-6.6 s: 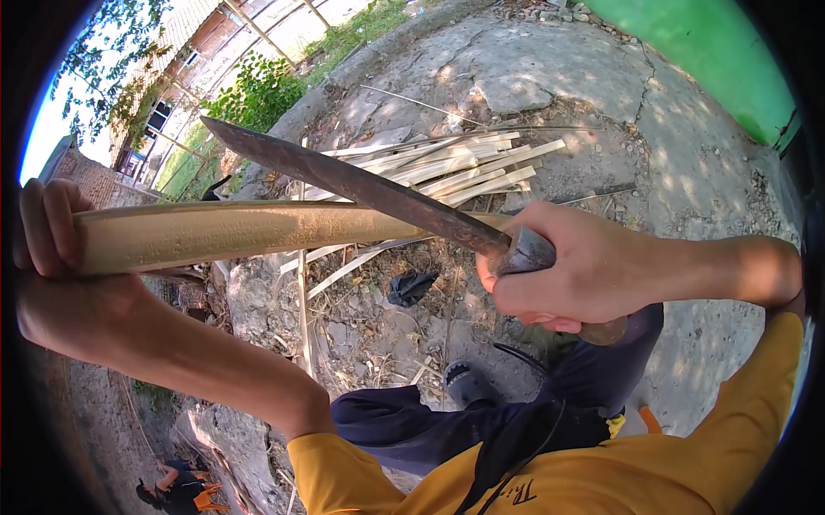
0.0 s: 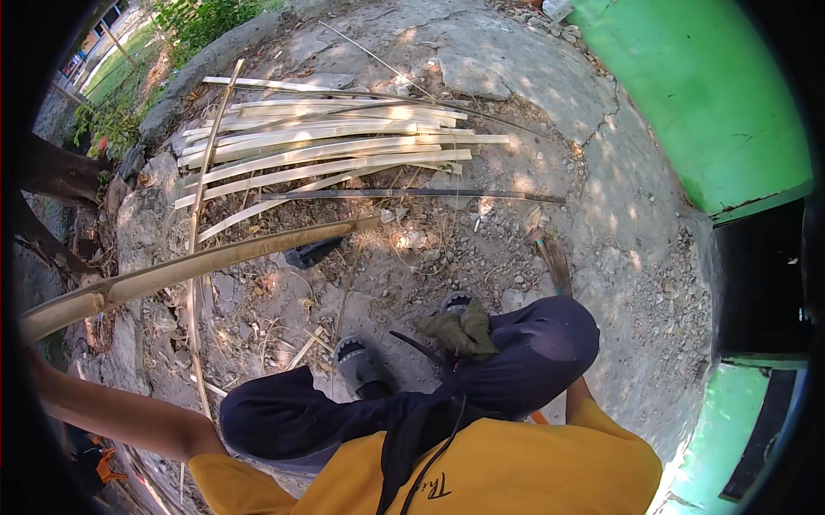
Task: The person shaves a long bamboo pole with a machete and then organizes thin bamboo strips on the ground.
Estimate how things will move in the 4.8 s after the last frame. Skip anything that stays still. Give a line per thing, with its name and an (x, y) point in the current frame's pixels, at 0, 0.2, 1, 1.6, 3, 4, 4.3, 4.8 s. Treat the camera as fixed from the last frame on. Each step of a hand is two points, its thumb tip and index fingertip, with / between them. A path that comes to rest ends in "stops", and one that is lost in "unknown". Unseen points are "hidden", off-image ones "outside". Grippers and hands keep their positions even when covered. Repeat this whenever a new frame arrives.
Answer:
machete: (558, 270) (577, 287) (570, 289) stops
long bamboo pole: hidden hidden hidden (286, 236) (365, 270) (312, 289) stops
right hand: (566, 320)/(576, 322) (572, 335)/(583, 336) (583, 182)/(554, 181) (582, 203)/(605, 206) (508, 233)/(515, 220) (476, 199)/(472, 189) (490, 192)/(490, 185) (509, 191)/(507, 183)

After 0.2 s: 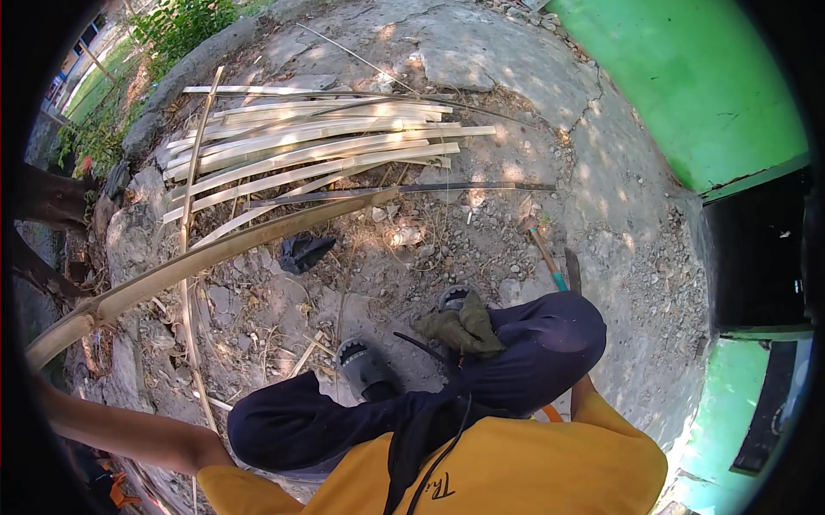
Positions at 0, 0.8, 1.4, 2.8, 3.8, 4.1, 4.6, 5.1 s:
long bamboo pole: hidden hidden (281, 241) (360, 270) (309, 293) stops
dark-backed bamboo strip: (412, 188) (412, 188) (412, 188) (412, 188) (390, 194) (415, 187) (417, 186) (415, 206)
right hand: (570, 321)/(581, 321) (575, 168)/(545, 169) (573, 190)/(596, 191) (500, 224)/(506, 210) (466, 191)/(462, 181) (480, 184)/(480, 177) (499, 182)/(496, 174) (466, 141)/(463, 122)

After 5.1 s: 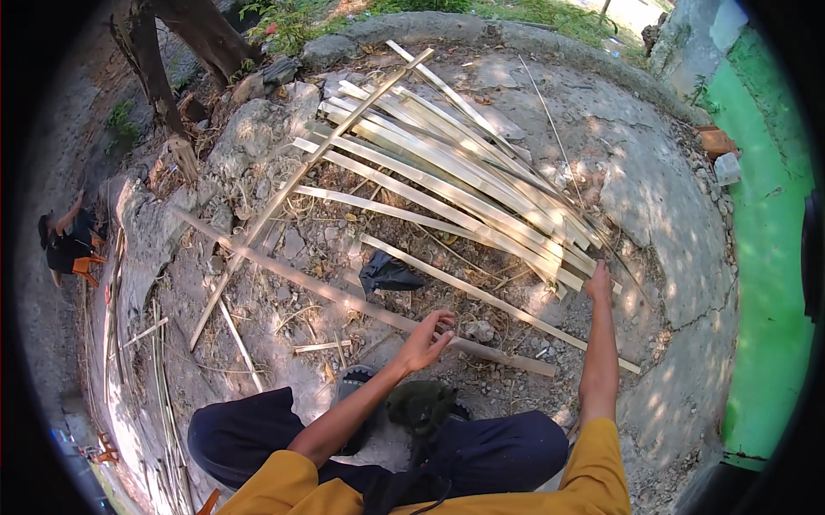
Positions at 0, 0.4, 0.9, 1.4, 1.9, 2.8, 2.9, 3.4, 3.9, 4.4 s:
long bamboo pole: (348, 301) (348, 301) (348, 301) (348, 301) (348, 301) (393, 292) (392, 286) (395, 281) (418, 291) (447, 306)
yellow-green bamboo strip: (483, 206) (506, 222) (534, 364) (515, 437) (506, 447) (513, 444) (515, 437) (513, 437) (504, 445) (500, 447)
left hand: (453, 331)/(452, 312) (460, 311)/(460, 297) (505, 299)/(505, 303) (522, 398)/(522, 397) (513, 419)/(513, 420) (501, 318)/(505, 313) (502, 306)/(504, 301) (499, 299)/(503, 296) (488, 312)/(503, 300) (497, 368)/(522, 363)
right hand: (591, 278)/(601, 258) (624, 299)/(624, 290) (575, 496)/(581, 495) outside (490, 459)/(507, 453) (500, 452)/(522, 443) (505, 443)/(526, 433) (503, 442)/(526, 430) (511, 490)/(527, 483) (467, 513)/(481, 511)

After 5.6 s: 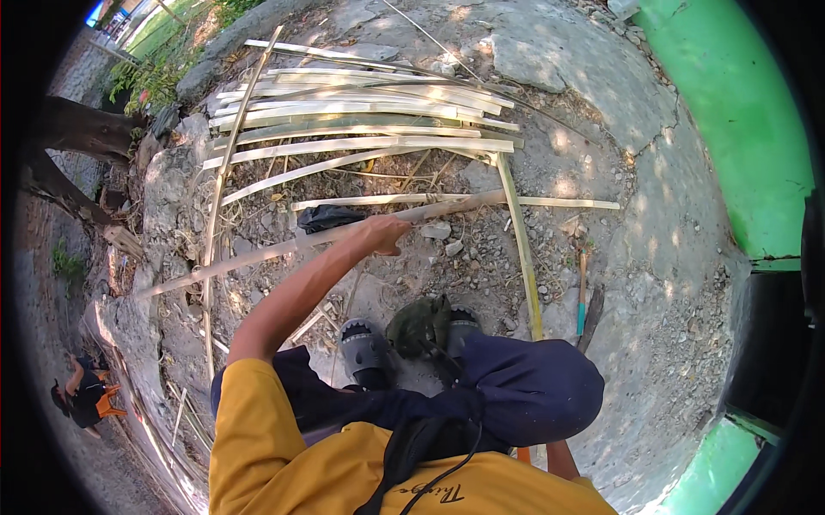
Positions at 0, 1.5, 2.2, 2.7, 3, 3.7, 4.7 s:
yellow-green bamboo strip: (531, 294) (531, 311) (531, 311) (531, 311) (531, 311) (531, 311) hidden
green bamboo strip: (361, 143) (361, 143) (361, 143) (364, 134) (416, 97) (549, 291) (524, 340)
left hand: (394, 249)/(402, 231) (293, 251)/(290, 237) (268, 268)/(262, 241) (259, 256)/(252, 230) (251, 199)/(249, 170) (496, 202)/(491, 164) (487, 206)/(484, 180)
right hand: (540, 364)/(550, 354) (543, 354)/(552, 344) (475, 157)/(467, 140) (454, 124)/(454, 121) (546, 64)/(546, 61) (597, 424)/(594, 423) (542, 474)/(558, 466)

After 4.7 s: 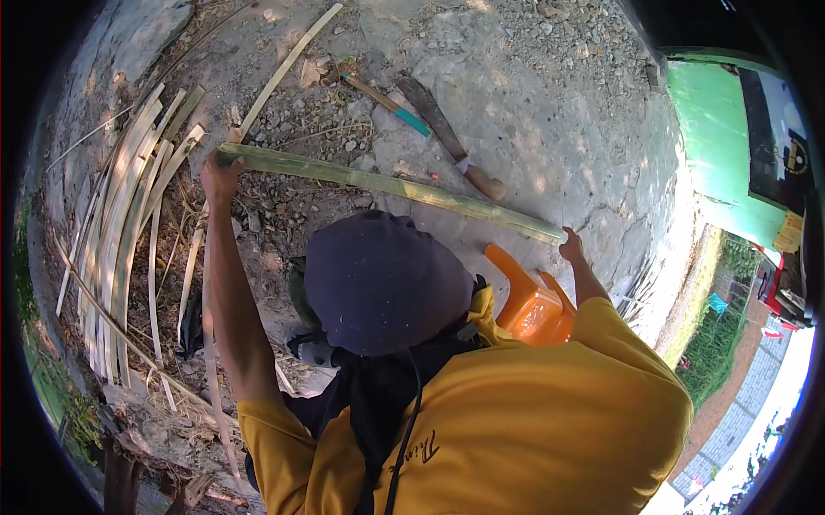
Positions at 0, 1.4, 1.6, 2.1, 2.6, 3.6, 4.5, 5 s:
green bamboo strip: (400, 187) (352, 180) (375, 195) stops
green bamboo strip: (133, 225) (133, 225) (133, 225) (133, 225) (138, 250) (129, 129) (308, 99) (371, 181)
narrow pale bamboo strip: hidden hidden hidden hidden (129, 243) (128, 149) (283, 103) (283, 103)
pale bamboo strip: hidden hidden hidden hidden (105, 262) (68, 213) (217, 111) (217, 111)
pale bamboo strip: hidden hidden hidden hidden (119, 236) (134, 95) (341, 69) (341, 69)
left hand: (242, 156)/(219, 144) (240, 153)/(219, 141) (222, 187)/(204, 178) (224, 228)/(207, 219) (221, 227)/(204, 216) (141, 249)/(153, 230) (193, 208)/(205, 201) (252, 149)/(253, 147)
right hand: (560, 243)/(564, 223) (475, 185)/(481, 173) (355, 166)/(354, 154) (151, 205)/(130, 202) (151, 203)/(136, 202) (180, 0)/outside (419, 89)/(429, 73) (505, 225)/(514, 216)

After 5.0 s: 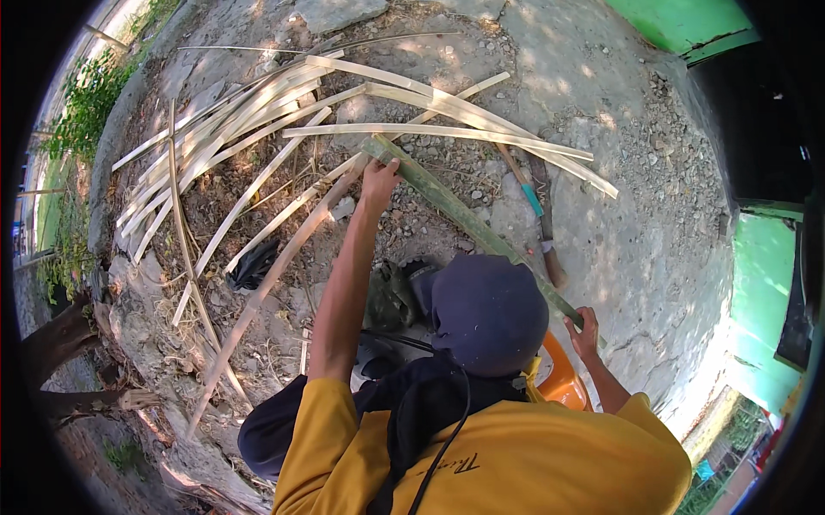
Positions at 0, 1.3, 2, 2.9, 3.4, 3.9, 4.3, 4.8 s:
narrow pale bamboo strip: (441, 131) (441, 131) (441, 131) (480, 177) (497, 226) (482, 225) stops
pale bamboo strip: (464, 108) (464, 108) (464, 108) (464, 108) (464, 108) (464, 108) (461, 98) (452, 95)
left hand: (394, 152)/(392, 151) (402, 163)/(383, 154) (390, 165)/(376, 155) (375, 156)/(363, 151) (399, 158)/(386, 150) (395, 162)/(381, 154) (388, 177)/(373, 168) (370, 170)/(359, 164)
right hand: (565, 314)/(575, 310) (562, 314)/(567, 300) (558, 219)/(555, 207) (555, 204)/(551, 202) (555, 269)/(549, 260) (588, 235)/(583, 223) (507, 137)/(512, 112) (521, 141)/(523, 124)

